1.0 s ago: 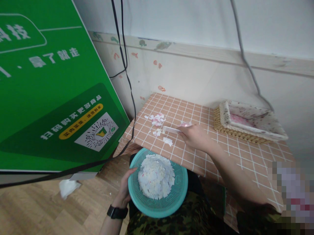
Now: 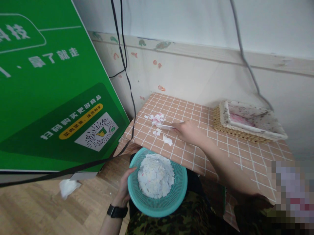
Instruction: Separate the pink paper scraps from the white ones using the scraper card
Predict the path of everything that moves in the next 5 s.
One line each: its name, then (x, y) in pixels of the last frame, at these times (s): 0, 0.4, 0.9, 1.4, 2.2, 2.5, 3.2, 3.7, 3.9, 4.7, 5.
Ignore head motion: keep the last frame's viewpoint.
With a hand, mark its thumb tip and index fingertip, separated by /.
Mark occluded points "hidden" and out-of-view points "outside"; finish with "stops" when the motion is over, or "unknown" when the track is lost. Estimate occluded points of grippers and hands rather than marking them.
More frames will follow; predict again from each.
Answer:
white scraper card: (166, 127) (168, 126) (168, 127) (165, 131) (163, 128) (168, 130) (169, 126) (171, 132) (172, 130) (169, 147) (167, 147)
small clump of white paper scraps: (167, 140) (167, 140) (167, 140) (167, 140) (167, 140) (167, 140) (167, 140) (167, 140) (167, 140) (165, 148) (163, 149)
right hand: (175, 129)/(173, 129) (176, 127)/(176, 129) (176, 131)/(177, 133) (173, 134)/(174, 136) (172, 130)/(172, 131) (176, 132)/(178, 135) (178, 126)/(177, 129) (181, 129)/(180, 133) (180, 131)/(178, 133) (181, 159)/(172, 148) (178, 153)/(170, 146)

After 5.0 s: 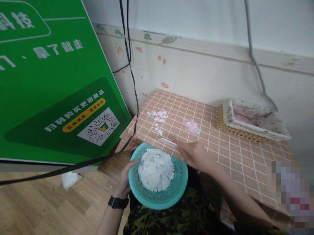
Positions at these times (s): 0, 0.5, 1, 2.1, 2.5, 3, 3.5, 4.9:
white scraper card: (170, 143) (165, 128) (169, 128) (164, 125) (160, 127) (153, 128) (148, 130) (167, 131)
right hand: (180, 150)/(173, 142) (176, 132)/(170, 127) (178, 129)/(172, 126) (174, 128)/(168, 122) (169, 128)/(163, 124) (163, 129)/(158, 127) (154, 138)/(150, 131) (174, 133)/(171, 129)

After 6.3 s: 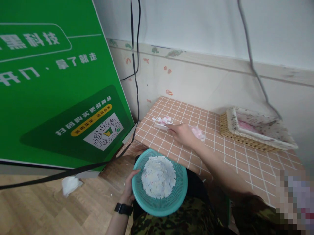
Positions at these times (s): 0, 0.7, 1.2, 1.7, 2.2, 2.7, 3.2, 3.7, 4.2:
white scraper card: (162, 124) (166, 136) (154, 140) (196, 127) (177, 117) (182, 119) (190, 118) (182, 123) (179, 125)
left hand: (141, 170)/(143, 170) (145, 173)/(148, 174) stops
right hand: (171, 131)/(166, 127) (174, 138)/(168, 135) (160, 151)/(154, 142) (198, 128)/(195, 123) (180, 117)/(179, 115) (186, 118)/(184, 117) (194, 118)/(192, 115) (188, 123)/(183, 122) (184, 125)/(179, 124)

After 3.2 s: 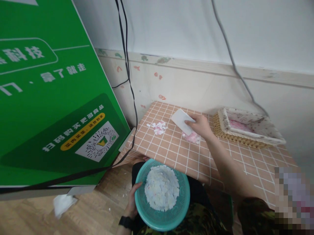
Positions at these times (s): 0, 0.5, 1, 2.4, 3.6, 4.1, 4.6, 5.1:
white scraper card: (183, 121) (176, 127) (173, 130) (174, 136) (172, 147) (177, 143) (173, 145) (174, 146)
right hand: (187, 122)/(185, 119) (182, 127)/(177, 126) (178, 129)/(173, 128) (180, 136)/(174, 135) (178, 147)/(173, 147) (182, 142)/(178, 141) (179, 144)/(175, 145) (179, 145)/(176, 146)

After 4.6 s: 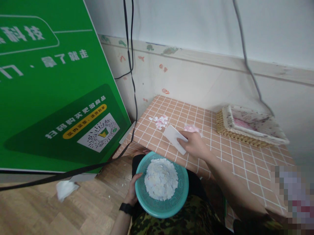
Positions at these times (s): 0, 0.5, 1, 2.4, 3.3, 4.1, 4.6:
white scraper card: (175, 139) (177, 140) (173, 135) (176, 130) (180, 132) (176, 134) (184, 139)
right hand: (181, 139)/(177, 139) (181, 140)/(179, 141) (180, 140)/(177, 140) (185, 133)/(181, 134) (189, 134)/(183, 133) (186, 141)/(179, 137) (191, 154)/(185, 141)

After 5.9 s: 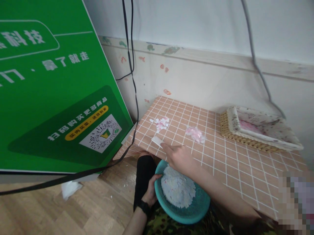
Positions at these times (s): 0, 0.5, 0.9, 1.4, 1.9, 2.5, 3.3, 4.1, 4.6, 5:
white scraper card: (159, 142) (162, 136) (173, 125) outside (240, 148) (169, 114) (175, 123) (170, 120) (174, 114) (170, 118)
teal plastic basket of white scraps: (182, 191) (187, 192) (189, 195) (193, 201) (194, 204) (189, 206) (188, 197) stops
left hand: (161, 175)/(165, 175) (165, 174)/(171, 173) (167, 174)/(173, 175) (172, 179)/(177, 180) (172, 182)/(175, 184) (166, 184)/(173, 186) (162, 181)/(169, 185) stops
right hand: (170, 154)/(161, 144) (168, 139)/(162, 135) (181, 128)/(178, 126) outside (252, 159)/(247, 152) (175, 114)/(173, 113) (180, 122)/(177, 121) (175, 120)/(172, 120) (179, 114)/(177, 113) (173, 117)/(172, 119)

